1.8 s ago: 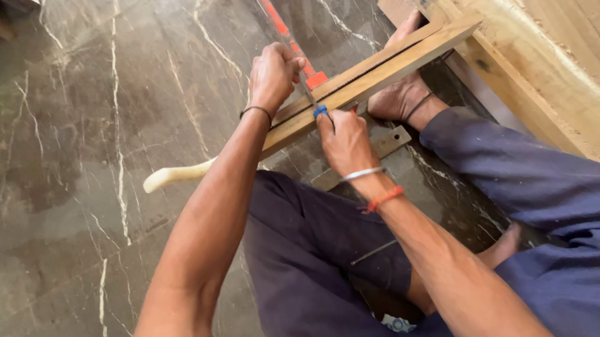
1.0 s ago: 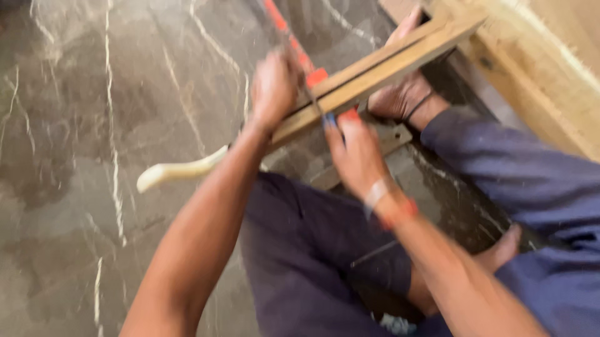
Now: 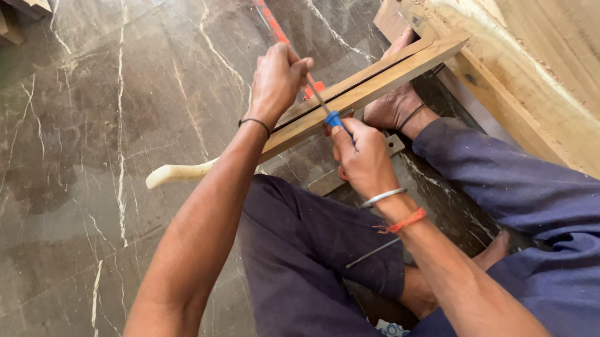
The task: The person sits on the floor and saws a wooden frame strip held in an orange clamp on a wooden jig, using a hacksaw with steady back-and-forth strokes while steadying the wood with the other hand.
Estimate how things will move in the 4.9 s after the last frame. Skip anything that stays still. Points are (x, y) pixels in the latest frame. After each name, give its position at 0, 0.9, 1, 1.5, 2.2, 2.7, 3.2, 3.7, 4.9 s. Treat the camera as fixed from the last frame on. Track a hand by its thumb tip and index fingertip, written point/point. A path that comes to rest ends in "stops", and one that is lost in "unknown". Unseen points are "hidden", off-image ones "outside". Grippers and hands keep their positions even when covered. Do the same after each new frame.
blue-handled metal file: (325, 108) (325, 130) (330, 139) (329, 140) (306, 110) (307, 108) (315, 120) (306, 107) (317, 115)
left hand: (308, 59)/(296, 70) (310, 89)/(295, 97) (313, 96)/(297, 102) (312, 95)/(296, 103) (297, 69)/(286, 79) (298, 71)/(287, 81) (301, 79)/(288, 89) (297, 68)/(285, 80) (302, 72)/(289, 83)
right hand: (335, 130)/(330, 140) (335, 148)/(341, 162) (342, 157)/(347, 170) (339, 157)/(344, 169) (313, 117)/(318, 133) (312, 112)/(317, 126) (320, 128)/(327, 141) (309, 115)/(316, 131) (325, 129)/(331, 144)

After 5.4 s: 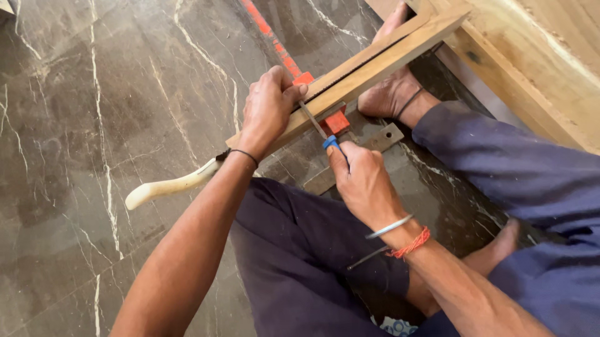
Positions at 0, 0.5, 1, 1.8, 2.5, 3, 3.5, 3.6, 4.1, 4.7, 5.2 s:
blue-handled metal file: (322, 132) (325, 133) (322, 130) (306, 109) (314, 104) (321, 129) (323, 133) (322, 132) (319, 128) (305, 105) (300, 98)
left hand: (300, 83)/(283, 90) (301, 86)/(286, 93) (302, 85)/(285, 93) (293, 64)/(280, 76) (289, 54)/(277, 71) (303, 84)/(287, 91) (304, 88)/(286, 95) (303, 87)/(285, 95) (295, 81)/(283, 87) (288, 62)/(276, 74) (287, 56)/(275, 70)
right hand: (331, 149)/(340, 163) (333, 150)/(342, 163) (331, 146)/(340, 161) (310, 118)/(320, 135) (325, 120)/(327, 137) (329, 145)/(337, 161) (331, 145)/(340, 162) (332, 149)/(341, 165) (328, 142)/(335, 155) (308, 115)/(317, 130) (305, 108)/(314, 126)

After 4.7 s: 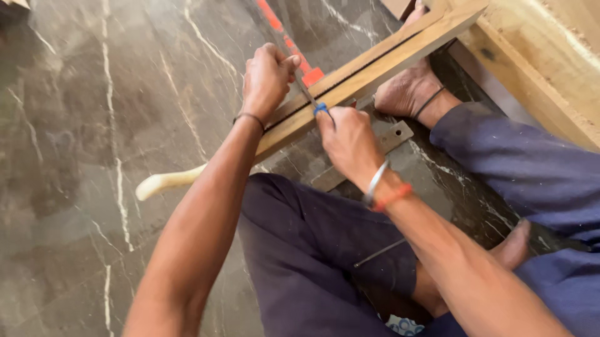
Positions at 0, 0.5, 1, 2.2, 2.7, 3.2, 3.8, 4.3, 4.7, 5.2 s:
blue-handled metal file: (314, 101) (309, 94) (323, 103) (310, 99) (314, 102) (314, 95) (333, 124) (332, 127) (325, 114) (329, 119)
left hand: (298, 58)/(285, 70) (297, 51)/(284, 65) (302, 54)/(290, 67) (297, 57)/(286, 69) (300, 56)/(290, 67) (298, 49)/(287, 62) (311, 78)/(298, 86) (311, 81)/(296, 89) (310, 71)/(296, 81) (311, 77)/(297, 86)
right hand: (318, 111)/(326, 127) (314, 104)/(323, 122) (334, 125)/(338, 146) (319, 110)/(329, 128) (319, 111)/(329, 129) (319, 104)/(328, 120) (342, 140)/(348, 156) (343, 142)/(350, 157) (335, 130)/(342, 145) (340, 135)/(346, 153)

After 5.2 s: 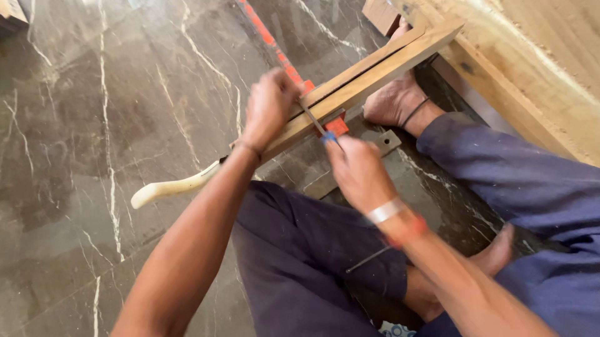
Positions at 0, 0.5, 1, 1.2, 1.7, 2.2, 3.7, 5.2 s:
blue-handled metal file: (321, 128) (322, 132) (307, 109) (307, 109) (311, 114) (318, 124) (322, 131) (325, 135)
left hand: (303, 89)/(290, 98) (304, 88)/(292, 96) (283, 75)/(278, 75) (280, 94)/(282, 72) (300, 104)/(289, 77) (304, 112)/(294, 83) (307, 131)/(295, 98) (305, 128)/(295, 100)
right hand: (330, 144)/(337, 161) (331, 145)/(337, 161) (313, 118)/(321, 134) (312, 119)/(320, 135) (316, 123)/(323, 131) (325, 136)/(332, 149) (331, 145)/(338, 158) (334, 148)/(340, 159)

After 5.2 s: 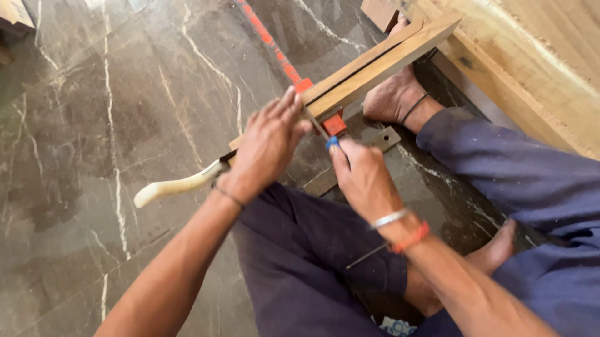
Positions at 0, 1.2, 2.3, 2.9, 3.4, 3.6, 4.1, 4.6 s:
blue-handled metal file: (324, 133) (311, 109) (310, 109) (328, 131) (319, 105) (317, 110) (323, 130) (321, 127)
left hand: (305, 126)/(294, 99) (297, 105)/(287, 78) (300, 96)/(290, 74) (309, 125)/(302, 101) (295, 94)/(292, 69) (294, 102)/(292, 77) (302, 121)/(296, 96) (301, 116)/(297, 92)
right hand: (333, 145)/(340, 157) (315, 116)/(323, 133) (314, 114)/(321, 130) (334, 142)/(340, 154) (330, 116)/(335, 125) (327, 125)/(330, 121) (333, 140)/(326, 128) (331, 141)/(327, 128)

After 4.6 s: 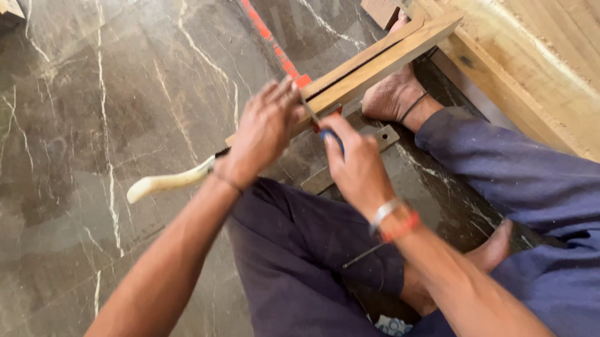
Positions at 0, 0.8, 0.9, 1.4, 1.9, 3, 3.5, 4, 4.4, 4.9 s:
blue-handled metal file: (319, 124) (320, 124) (325, 133) (315, 100) (324, 126) (311, 106) (314, 110) (309, 102) (317, 98) (326, 130)
left hand: (299, 113)/(296, 89) (298, 115)/(295, 92) (303, 123)/(298, 97) (293, 91)/(287, 65) (305, 117)/(297, 90) (295, 103)/(289, 79) (294, 103)/(290, 91) (294, 93)/(289, 74) (292, 87)/(287, 61) (305, 117)/(299, 91)
right hand: (330, 139)/(325, 126) (326, 136)/(320, 123) (335, 149)/(331, 135) (325, 113)/(321, 102) (335, 141)/(330, 128) (317, 116)/(314, 109) (320, 117)/(317, 108) (314, 108)/(311, 101) (329, 115)/(323, 104) (335, 143)/(331, 129)

